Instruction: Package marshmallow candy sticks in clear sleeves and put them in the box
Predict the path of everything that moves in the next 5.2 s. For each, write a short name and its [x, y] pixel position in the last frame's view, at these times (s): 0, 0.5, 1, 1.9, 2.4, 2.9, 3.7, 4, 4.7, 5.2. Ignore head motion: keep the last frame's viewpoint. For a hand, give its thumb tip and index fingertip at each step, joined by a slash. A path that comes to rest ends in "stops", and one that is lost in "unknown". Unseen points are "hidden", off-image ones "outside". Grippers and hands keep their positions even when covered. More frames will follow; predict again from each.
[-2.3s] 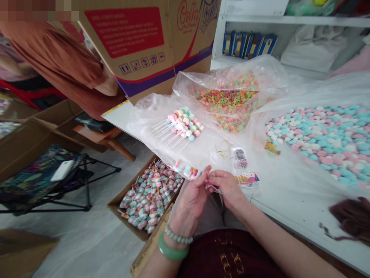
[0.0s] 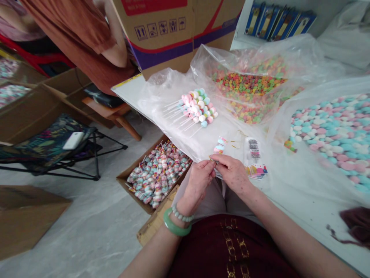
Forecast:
marshmallow candy stick in clear sleeve: [219, 149] [242, 193] [242, 220] [203, 179] [159, 167] hidden hidden hidden hidden hidden
pastel marshmallow candy stick: [209, 120] [209, 120] [209, 120] [209, 120] [209, 120] [209, 120] [209, 120] [209, 120] [216, 127] [214, 129]
clear printed candy sleeve: [254, 158] [254, 158] [254, 158] [254, 158] [254, 158] [254, 158] [255, 156] [266, 158] [182, 155] [183, 142]
gold twist tie: [215, 161] hidden hidden [209, 177] hidden hidden hidden hidden hidden hidden
left hand: [217, 162]/[216, 171] [221, 194]/[223, 197] [218, 207]/[213, 207] [211, 188]/[211, 183] [164, 168]/[163, 166] unknown

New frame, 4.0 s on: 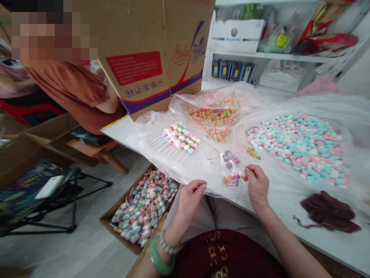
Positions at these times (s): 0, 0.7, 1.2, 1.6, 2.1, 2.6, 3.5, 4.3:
pastel marshmallow candy stick: [194, 147] [198, 152] [196, 154] [188, 161] [202, 151] [198, 148] [205, 165] [203, 166]
clear printed candy sleeve: [232, 168] [164, 176] [165, 163] [183, 152] [203, 153] [199, 149] [174, 146] [179, 153]
left hand: [206, 186]/[208, 184] [171, 170]/[171, 174] [170, 163]/[171, 166] [194, 158]/[192, 157] [207, 152]/[204, 156] [203, 148]/[201, 151] [174, 149]/[174, 148] [184, 146]/[187, 150]
right hand: [245, 170]/[243, 170] [186, 160]/[187, 163] [187, 158]/[189, 161] [195, 162]/[197, 168] [210, 158]/[211, 162] [206, 152]/[207, 155] [217, 171]/[217, 176] [215, 172]/[214, 178]

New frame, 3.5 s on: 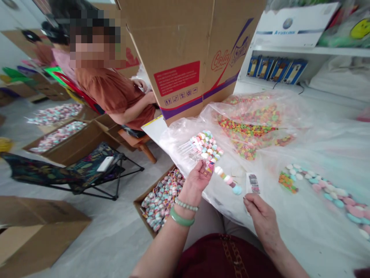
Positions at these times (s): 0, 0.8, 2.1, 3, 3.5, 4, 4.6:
pastel marshmallow candy stick: [229, 181] [227, 181] [217, 173] hidden hidden [209, 184] [215, 180]
clear printed candy sleeve: [202, 161] [208, 172] [208, 164] hidden hidden [202, 176] [200, 167]
left hand: [202, 161]/[202, 161] [213, 165]/[215, 168] [216, 172]/[214, 167] unknown
right hand: [245, 201]/[244, 205] [243, 200]/[241, 205] [227, 196]/[229, 203] unknown

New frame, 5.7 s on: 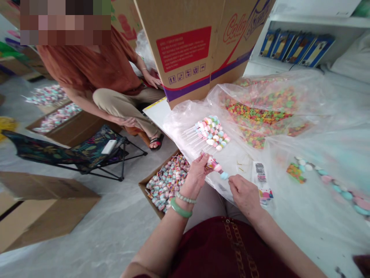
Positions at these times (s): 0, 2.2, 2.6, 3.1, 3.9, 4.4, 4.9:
pastel marshmallow candy stick: [217, 168] [216, 174] [217, 167] [214, 160] [215, 161] [226, 163] [222, 161]
clear printed candy sleeve: [205, 161] [210, 166] [213, 161] [214, 160] [214, 161] [226, 163] [222, 161]
left hand: [210, 154]/[211, 157] [212, 159]/[215, 160] [215, 154]/[218, 157] [228, 165]/[225, 165] [229, 165]/[234, 167] [231, 176]/[230, 188] [216, 172]/[216, 179]
right hand: [231, 182]/[229, 186] [221, 179]/[220, 179] [228, 180]/[228, 186] [229, 177]/[223, 177] [226, 173]/[225, 176] [227, 174]/[227, 168] [244, 170]/[240, 171]

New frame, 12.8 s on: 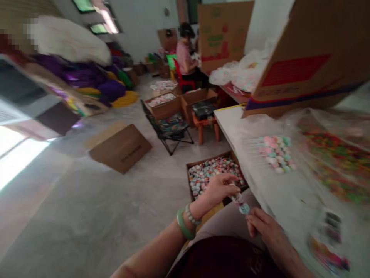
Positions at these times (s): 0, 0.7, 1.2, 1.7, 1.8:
pastel marshmallow candy stick: [240, 202] [214, 167] hidden hidden hidden
clear printed candy sleeve: [239, 201] [214, 166] hidden hidden hidden
clear printed candy sleeve: [330, 239] [330, 239] [327, 231] [322, 236] [324, 236]
left hand: [243, 190]/[242, 182] [216, 171]/[217, 172] unknown
right hand: [250, 216]/[253, 229] [259, 201]/[255, 200] [330, 224]/[323, 220] [334, 230]/[349, 232] [344, 235]/[345, 236]

